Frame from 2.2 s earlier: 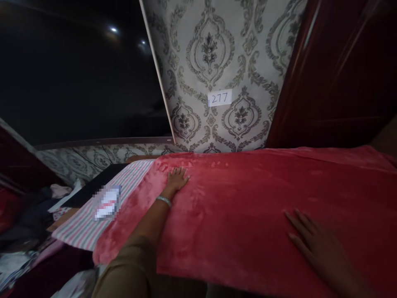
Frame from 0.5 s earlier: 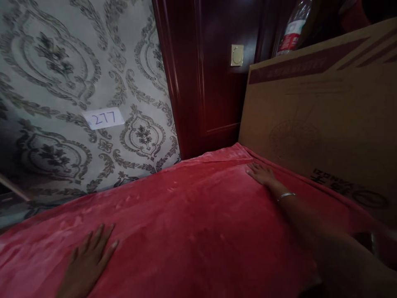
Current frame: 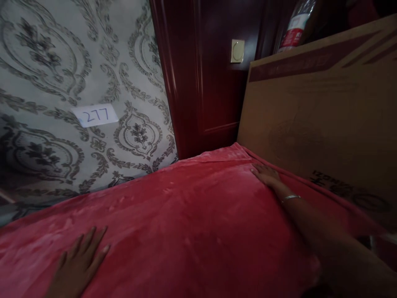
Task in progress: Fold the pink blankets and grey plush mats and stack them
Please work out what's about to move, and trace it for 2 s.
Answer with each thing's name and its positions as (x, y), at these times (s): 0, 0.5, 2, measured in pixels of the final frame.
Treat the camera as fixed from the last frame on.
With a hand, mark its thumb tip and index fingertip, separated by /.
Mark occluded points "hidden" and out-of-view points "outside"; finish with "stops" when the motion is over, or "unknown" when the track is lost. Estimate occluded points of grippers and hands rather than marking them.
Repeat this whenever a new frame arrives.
left hand: (102, 259)/(108, 240) (105, 247)/(103, 229) outside
right hand: (251, 169)/(252, 164) (236, 188)/(234, 179) outside/(243, 283)

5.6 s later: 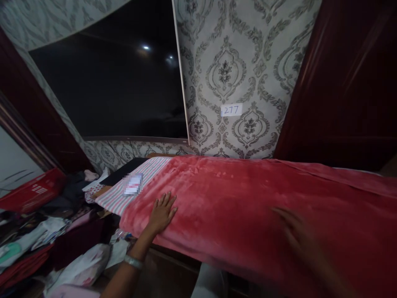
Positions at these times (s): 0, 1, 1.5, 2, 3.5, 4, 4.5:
pink plush blanket: (273, 217) (236, 180) (237, 185) (240, 186) (252, 193) stops
left hand: (175, 208)/(176, 198) (179, 159)/(179, 158) (190, 166)/(188, 167) (185, 160)/(185, 161) unknown

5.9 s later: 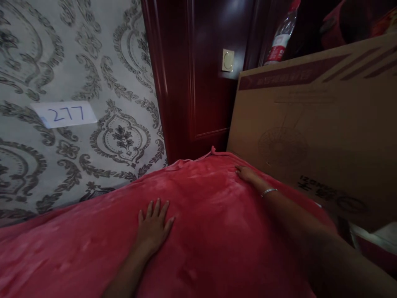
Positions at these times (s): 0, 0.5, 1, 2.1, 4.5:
pink plush blanket: (171, 236) (168, 236) hidden (147, 265) (160, 275)
left hand: (172, 217)/(168, 202) (171, 216)/(167, 202) (171, 216)/(168, 202) (171, 214)/(165, 201) (150, 287)/(155, 251)
right hand: (236, 170)/(233, 167) (265, 175)/(265, 176) unknown

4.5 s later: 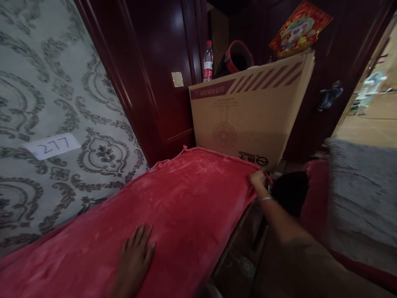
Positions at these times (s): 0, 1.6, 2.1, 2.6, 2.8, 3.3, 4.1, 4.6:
pink plush blanket: (152, 228) (143, 291) (143, 291) (143, 291) (143, 291) (130, 289) outside outside
left hand: (150, 245)/(150, 227) outside outside outside outside outside outside outside

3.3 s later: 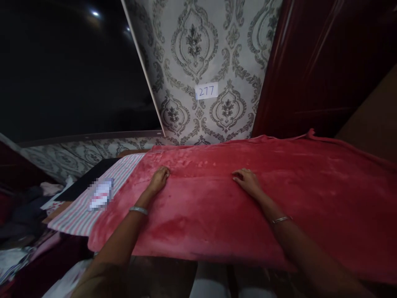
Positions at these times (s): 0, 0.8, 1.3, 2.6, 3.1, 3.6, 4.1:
pink plush blanket: (245, 200) (239, 196) (239, 192) (238, 192) (254, 193) (259, 194) (270, 222)
left hand: (167, 174)/(168, 176) (161, 165)/(162, 168) (158, 165)/(160, 167) (153, 173)/(155, 173) (148, 168)/(150, 168) (149, 168)/(150, 168) (149, 165)/(150, 164)
right hand: (234, 177)/(231, 174) (221, 176)/(218, 178) (216, 177)/(213, 176) (224, 181)/(221, 180) (238, 177)/(239, 174) (239, 181)/(239, 179) (262, 168)/(263, 167)

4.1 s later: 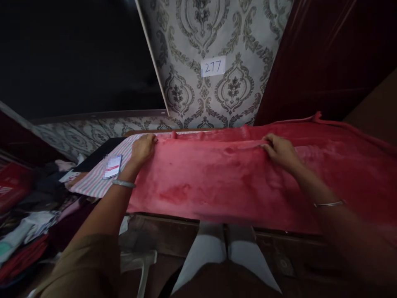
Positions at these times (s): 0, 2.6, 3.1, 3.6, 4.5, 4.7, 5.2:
pink plush blanket: (257, 174) (215, 189) (217, 153) (241, 173) (245, 173) (240, 172) (245, 169)
right hand: (260, 145)/(261, 145) (260, 180)/(257, 176) outside (349, 81)/(361, 84) (278, 140)/(279, 136) (260, 148)/(255, 142) (224, 168)/(219, 164)

